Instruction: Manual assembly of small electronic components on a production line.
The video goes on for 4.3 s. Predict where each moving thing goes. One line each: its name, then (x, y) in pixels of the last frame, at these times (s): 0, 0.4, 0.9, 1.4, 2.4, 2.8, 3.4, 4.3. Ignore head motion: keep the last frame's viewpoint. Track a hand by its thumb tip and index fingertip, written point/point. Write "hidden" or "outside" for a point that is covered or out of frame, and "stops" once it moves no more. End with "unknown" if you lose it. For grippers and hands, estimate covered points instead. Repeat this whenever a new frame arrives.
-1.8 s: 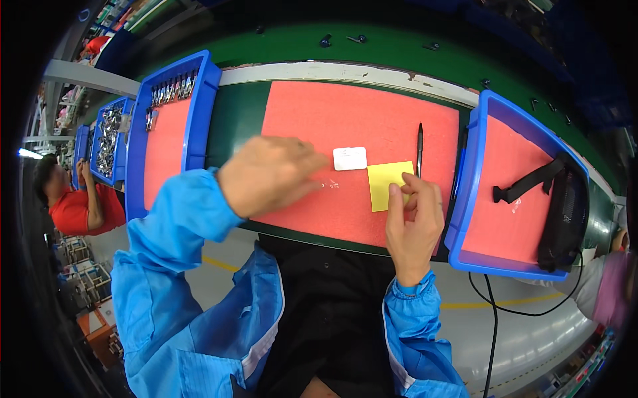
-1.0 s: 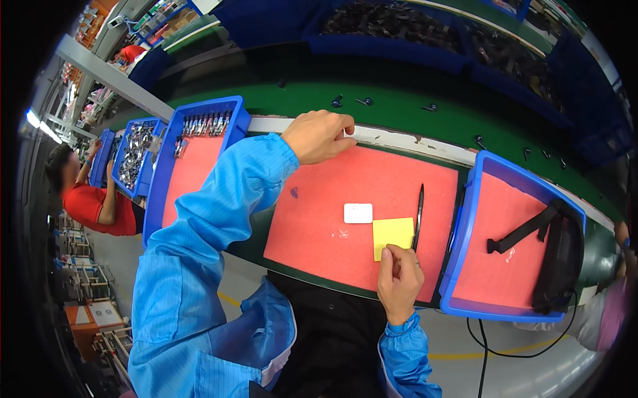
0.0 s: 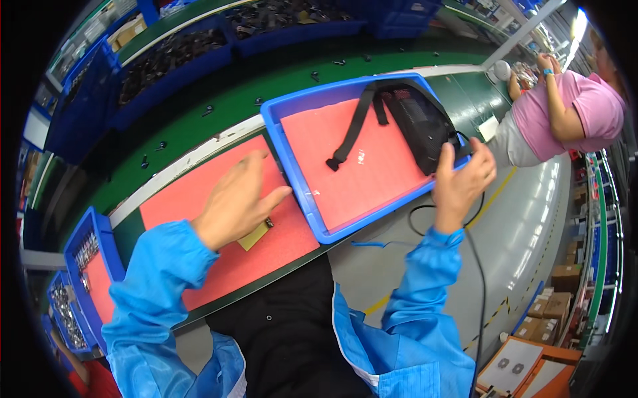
empty blue tray with red foam liner: (359, 154) (363, 159) (363, 156) (373, 158) (239, 282) outside outside (196, 319)
black pouch with strap: (421, 124) (421, 132) (425, 131) (480, 121) (460, 123) (445, 119) hidden hidden
left hand: (286, 195)/(270, 166) (317, 185)/(295, 179) (312, 183)/(310, 177) (312, 177)/(312, 174) (171, 357)/(163, 329) outside outside (219, 339)/(221, 341)
right hand: (452, 147)/(476, 143) (436, 125)/(450, 121) (445, 122)/(451, 119) (505, 118)/(512, 120) (480, 119)/(486, 115) (471, 118)/(480, 115) (490, 126)/(500, 123) (515, 181)/(518, 172)

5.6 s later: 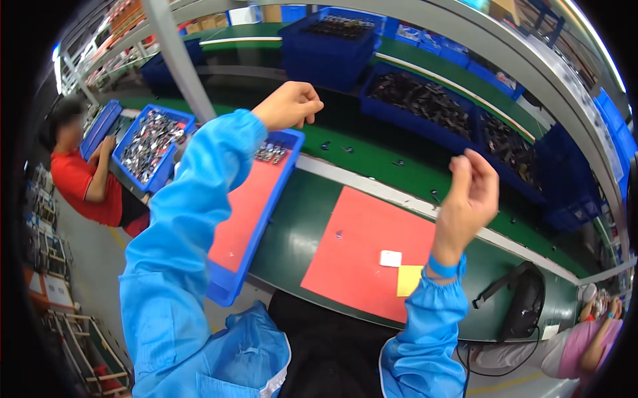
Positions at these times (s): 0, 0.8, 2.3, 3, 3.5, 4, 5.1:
black pouch with strap: (523, 303) (523, 303) (523, 303) (521, 292) (573, 289) (546, 234) (534, 234)
blue tray full of metal clips: (421, 104) (421, 109) (468, 206) (460, 218) (469, 221) (462, 215) (463, 211)
left hand: (322, 108)/(314, 112) (355, 99)/(359, 94) (378, 201)/(387, 190) (376, 196)/(382, 189) (390, 208)/(393, 202) (405, 215)/(410, 212) (393, 223)/(411, 194)
right hand: (465, 160)/(466, 153) (471, 147)/(467, 155) (513, 233)/(502, 229) (535, 291)/(543, 292) (590, 289)/(588, 294) (571, 227)/(574, 235) (556, 238)/(560, 242)

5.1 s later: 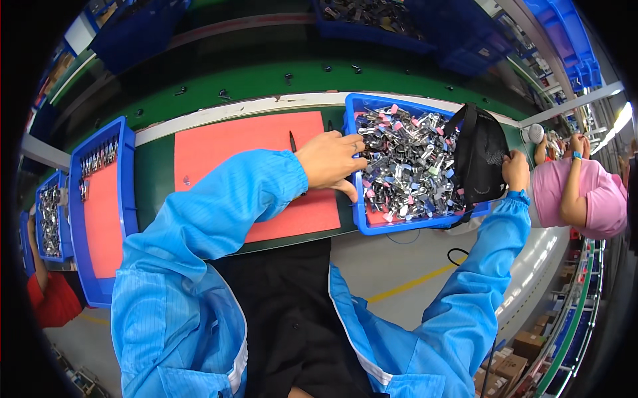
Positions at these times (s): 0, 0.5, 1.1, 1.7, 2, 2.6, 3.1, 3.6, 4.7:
red foam mat: (254, 177) (254, 177) (254, 177) (254, 177) (254, 177) (271, 183) (273, 180) (260, 184) (256, 184)
dark earbud: (181, 91) (181, 91) (193, 82) (203, 75) (172, 155) (175, 118) (206, 126) (181, 129) hidden
left hand: (351, 202)/(356, 164) (357, 206)/(356, 168) (191, 91)/(198, 78) (208, 84)/(203, 75) (183, 149)/(177, 141) (209, 125)/(205, 112) (228, 135)/(227, 113) (197, 135)/(193, 123) (246, 196)/(250, 174)
right hand: (504, 155)/(508, 157) (396, 119)/(409, 120) (372, 200)/(383, 185) (358, 202)/(370, 191) (359, 203)/(369, 202) (366, 185)/(377, 185) (315, 179)/(327, 161) (295, 202)/(302, 177) (302, 193)/(309, 175)

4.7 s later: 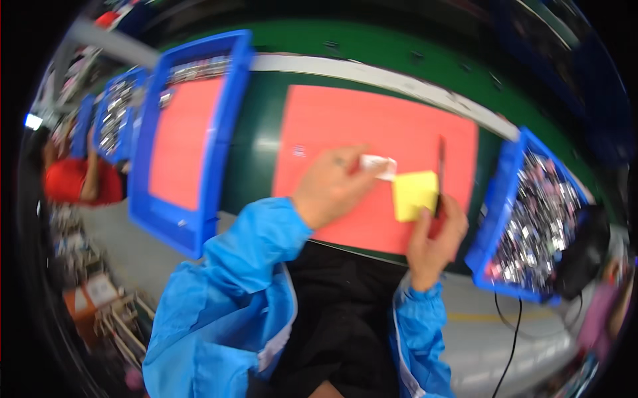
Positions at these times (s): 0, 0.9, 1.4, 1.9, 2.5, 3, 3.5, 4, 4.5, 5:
dark earbud: hidden (370, 186) (391, 171) (406, 177) (404, 172) (404, 182) (476, 203) (438, 193) (443, 233) (437, 235)
metal clip with pink tips: hidden hidden hidden hidden hidden hidden (429, 257) (484, 296) (472, 321) (467, 299)
left hand: (368, 185)/(387, 165) (354, 197)/(369, 179) (375, 186)/(385, 171) (399, 179)/(402, 168) (397, 167)/(394, 159) (401, 172)/(397, 169) (443, 201)/(450, 177) (412, 198)/(424, 179) (410, 229)/(442, 222) (412, 238)/(437, 229)
right hand: (428, 212)/(446, 198) (408, 235)/(433, 215) (425, 223)/(448, 201) (439, 207)/(454, 192) (553, 214)/(561, 214) (544, 212)/(553, 213) (407, 241)/(413, 228) (449, 235)/(463, 231) (452, 243)/(464, 241) (435, 251)/(456, 233)

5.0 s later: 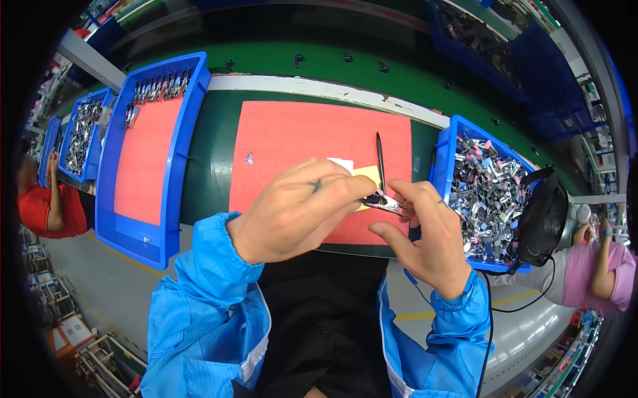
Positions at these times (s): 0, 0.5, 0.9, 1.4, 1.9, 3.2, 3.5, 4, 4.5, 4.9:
dark earbud: (373, 199) (351, 213) hidden hidden hidden hidden hidden hidden hidden hidden
metal clip with pink tips: (391, 205) (359, 218) (347, 218) (137, 117) (135, 120) (138, 114) stops
dark earbud: (298, 60) (298, 60) (298, 60) (298, 60) (298, 60) (351, 170) (341, 168) (351, 167) (412, 147) (394, 126)
metal clip with blue tips: hidden hidden hidden hidden hidden hidden hidden hidden (373, 199) (382, 182)
left hand: (352, 209)/(369, 191) (333, 233)/(338, 208) (329, 233)/(326, 210) (144, 125)/(135, 127) (143, 117)/(133, 121) (332, 173)/(337, 168) (329, 168)/(330, 163) (335, 172)/(334, 165) (386, 153)/(385, 146) (371, 147)/(371, 127)
right hand: (377, 220)/(393, 199) (351, 228)/(355, 210) (338, 224)/(346, 211) (358, 211)/(360, 210) (348, 214)/(352, 214) (346, 214)/(351, 215) (457, 193)/(461, 193) (490, 176)/(494, 176) (384, 198)/(377, 193) (379, 200)/(387, 193)

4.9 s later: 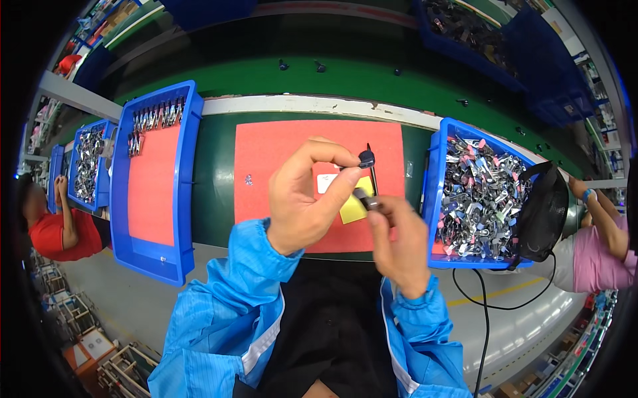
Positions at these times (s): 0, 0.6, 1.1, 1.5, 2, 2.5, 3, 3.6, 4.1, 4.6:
dark earbud: (365, 159) (371, 207) (372, 217) (373, 227) hidden hidden hidden hidden hidden hidden
metal clip with blue tips: (367, 200) (382, 208) (382, 218) (382, 226) (337, 217) (134, 147) (144, 148) (160, 150) stops
dark earbud: (283, 66) (283, 66) (283, 66) (283, 66) (283, 66) (283, 66) (283, 66) (284, 71) (350, 184) (347, 187)
left hand: (351, 173)/(348, 156) (341, 208)/(357, 190) (344, 219)/(355, 210) (352, 229)/(364, 215) (335, 246)/(331, 216) (153, 145)/(145, 146) (153, 133)/(145, 133) (269, 71)/(277, 65) (318, 187)/(327, 179) (318, 182)/(321, 175)
right hand: (367, 215)/(375, 209) (392, 224)/(405, 216) (389, 229)/(399, 221) (366, 236)/(379, 211) (331, 224)/(341, 208) (326, 231)/(330, 221) (324, 237)/(328, 229) (344, 248)/(348, 239) (353, 237)/(354, 231) (437, 200)/(443, 197)

